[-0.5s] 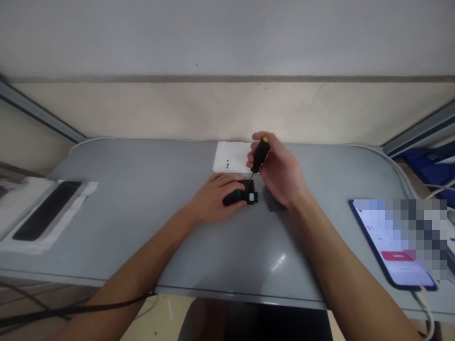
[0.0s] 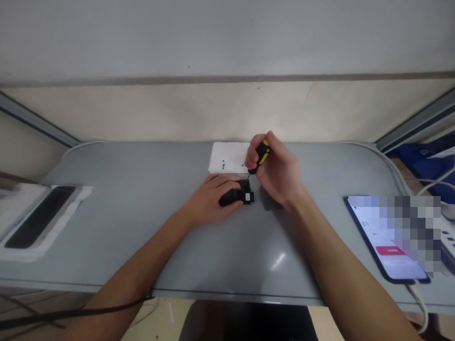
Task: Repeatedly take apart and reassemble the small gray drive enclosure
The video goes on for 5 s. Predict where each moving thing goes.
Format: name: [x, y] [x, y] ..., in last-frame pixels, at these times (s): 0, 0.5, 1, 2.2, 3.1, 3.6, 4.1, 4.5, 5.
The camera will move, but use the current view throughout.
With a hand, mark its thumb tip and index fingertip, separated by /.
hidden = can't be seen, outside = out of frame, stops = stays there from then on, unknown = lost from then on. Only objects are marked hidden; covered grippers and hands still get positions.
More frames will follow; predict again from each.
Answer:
black and yellow screwdriver: [259, 157] [260, 157] [260, 157] [258, 163] [268, 146] [257, 153] [260, 153] [257, 154] [261, 152]
left hand: [241, 202]/[242, 192] [242, 202]/[243, 194] [242, 202]/[243, 194] [242, 202]/[243, 194] [222, 180]/[229, 180] [224, 180]/[225, 178] [223, 179]/[225, 181] [223, 180]/[227, 179] [224, 181]/[223, 182]
right hand: [272, 124]/[255, 147] [272, 123]/[257, 146] [270, 125]/[255, 143] [256, 136]/[263, 148] [279, 133]/[276, 138] [273, 132]/[266, 142] [275, 131]/[268, 143] [272, 134]/[265, 145] [279, 134]/[270, 144]

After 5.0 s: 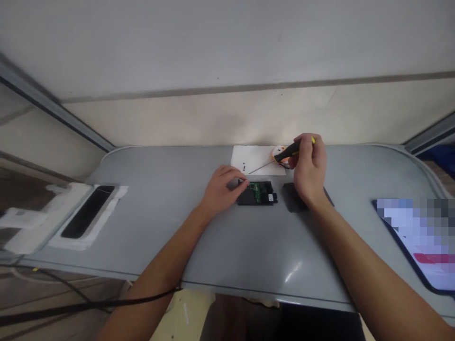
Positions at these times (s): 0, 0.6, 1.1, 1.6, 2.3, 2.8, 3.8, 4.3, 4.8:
black and yellow screwdriver: [286, 152] [279, 156] [278, 156] [277, 157] [271, 161] [262, 163] [263, 162] [264, 160] [269, 161]
left hand: [247, 181]/[246, 182] [245, 178]/[246, 179] [245, 179]/[245, 180] [244, 180]/[247, 181] [231, 182]/[241, 182] [235, 184]/[244, 186] [241, 182]/[246, 185] stops
right hand: [307, 135]/[294, 145] [299, 138]/[288, 145] [295, 138]/[286, 145] [291, 140]/[284, 146] [277, 147]/[276, 152] [259, 156]/[262, 156] [255, 140]/[259, 154] [256, 136]/[262, 149] [270, 129]/[261, 144]

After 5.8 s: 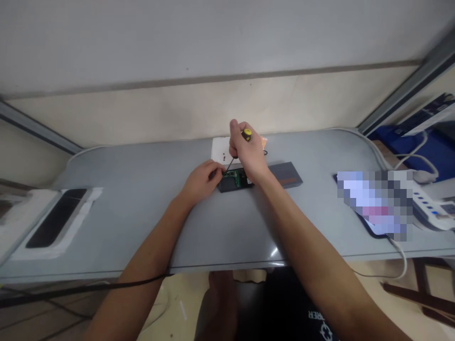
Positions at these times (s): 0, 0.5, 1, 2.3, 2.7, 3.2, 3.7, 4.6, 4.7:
black and yellow screwdriver: [242, 141] [240, 141] [271, 135] [255, 139] [252, 143] [259, 137] [260, 138] [260, 148] [264, 142]
left hand: [220, 171]/[226, 173] [221, 172]/[226, 174] [227, 172]/[231, 167] [243, 186]/[243, 178] stops
right hand: [237, 113]/[238, 134] [229, 120]/[233, 131] [293, 90]/[276, 126] [256, 111]/[249, 139] [261, 108]/[246, 132] [254, 112]/[253, 134] [252, 116]/[258, 137] [258, 116]/[262, 137] [265, 113]/[258, 134]

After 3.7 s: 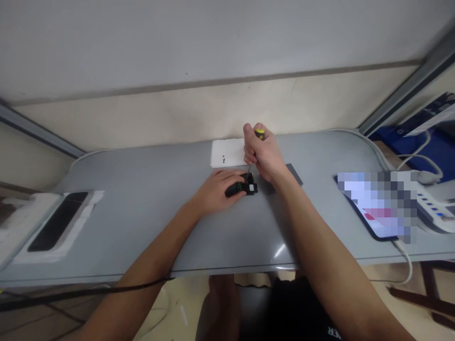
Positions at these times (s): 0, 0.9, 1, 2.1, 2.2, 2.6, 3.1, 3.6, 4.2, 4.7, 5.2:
black and yellow screwdriver: [257, 141] [258, 150] [262, 145] [288, 176] [292, 171] [261, 169] [245, 174] [256, 147] [248, 150] [260, 147] [255, 154]
gray enclosure base with circuit board: [241, 187] [242, 183] [241, 183] [236, 182] [237, 181] [227, 180] [230, 187] [239, 184] [236, 177] stops
gray enclosure cover: [291, 176] [291, 176] [291, 176] [275, 181] [276, 178] [249, 181] [233, 178] [239, 176] [236, 169] stops
left hand: [244, 191]/[246, 184] [244, 187]/[245, 181] [244, 188]/[245, 181] [229, 194]/[230, 167] [228, 193]/[229, 168] [229, 192]/[227, 169] [226, 194]/[225, 167] [230, 187]/[227, 175] [222, 169]/[225, 176] [224, 175]/[225, 168] [211, 162]/[220, 166]
right hand: [249, 119]/[257, 140] [255, 119]/[260, 140] [262, 116]/[256, 137] [288, 193]/[273, 170] [285, 189]/[273, 169] [256, 193]/[251, 181] [237, 181]/[233, 172] [271, 129]/[258, 144] [255, 139]/[247, 151] [269, 136]/[259, 144] [261, 139]/[256, 151]

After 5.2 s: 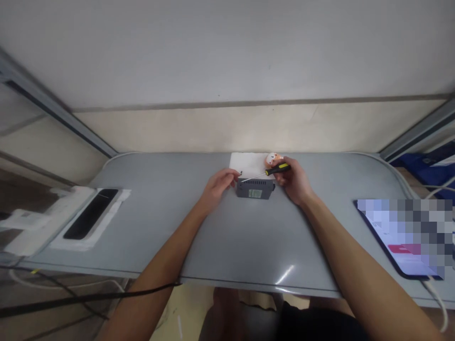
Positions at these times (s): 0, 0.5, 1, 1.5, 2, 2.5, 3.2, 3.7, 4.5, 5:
black and yellow screwdriver: [275, 170] [275, 169] [273, 170] [275, 164] [269, 166] [271, 167] [279, 162] [286, 168] [285, 170] [284, 162]
left hand: [234, 174]/[241, 177] [235, 174]/[244, 179] [244, 181]/[246, 180] [241, 182]/[244, 182] [242, 184]/[245, 184] [244, 185]/[247, 185] [233, 180]/[238, 180] [244, 185]/[248, 177] [252, 187]/[256, 186] [248, 187]/[253, 185]
right hand: [283, 156]/[276, 166] [283, 155]/[275, 167] [282, 155]/[274, 167] [288, 151]/[278, 161] [282, 153]/[270, 164] [282, 153]/[271, 164] [291, 151]/[281, 159] [294, 156]/[290, 164] [293, 159]/[288, 166] [296, 153]/[286, 159]

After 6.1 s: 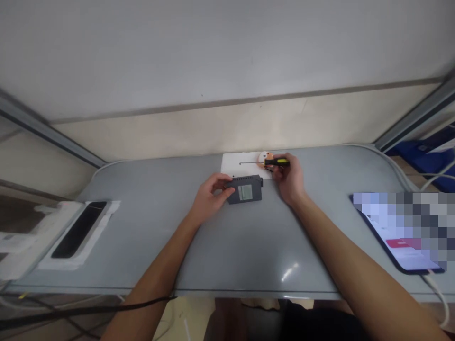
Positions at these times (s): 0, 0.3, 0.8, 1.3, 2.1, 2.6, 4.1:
black and yellow screwdriver: [272, 162] [274, 159] [274, 161] [277, 163] [265, 169] [265, 169] [273, 167]
gray enclosure cover: [245, 179] [246, 180] [247, 185] [249, 197] [244, 195] stops
left hand: [232, 188]/[230, 182] [234, 185]/[234, 181] [238, 193]/[236, 182] [239, 196]/[237, 185] [219, 177]/[228, 179] [221, 185]/[227, 183] [231, 191]/[239, 185]
right hand: [284, 152]/[276, 159] [289, 149]/[280, 157] [286, 151]/[278, 158] [288, 151]/[280, 159] [273, 158]/[268, 165] [272, 159]/[268, 165] [281, 158]/[277, 162]

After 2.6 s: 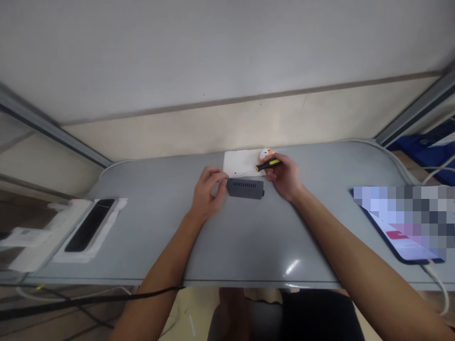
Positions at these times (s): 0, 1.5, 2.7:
black and yellow screwdriver: [266, 165] [274, 163] [284, 164]
left hand: [224, 180]/[229, 179] [233, 186]/[241, 181] [237, 187]/[251, 179]
right hand: [273, 154]/[269, 161] [282, 154]/[277, 158] [292, 151]/[290, 160]

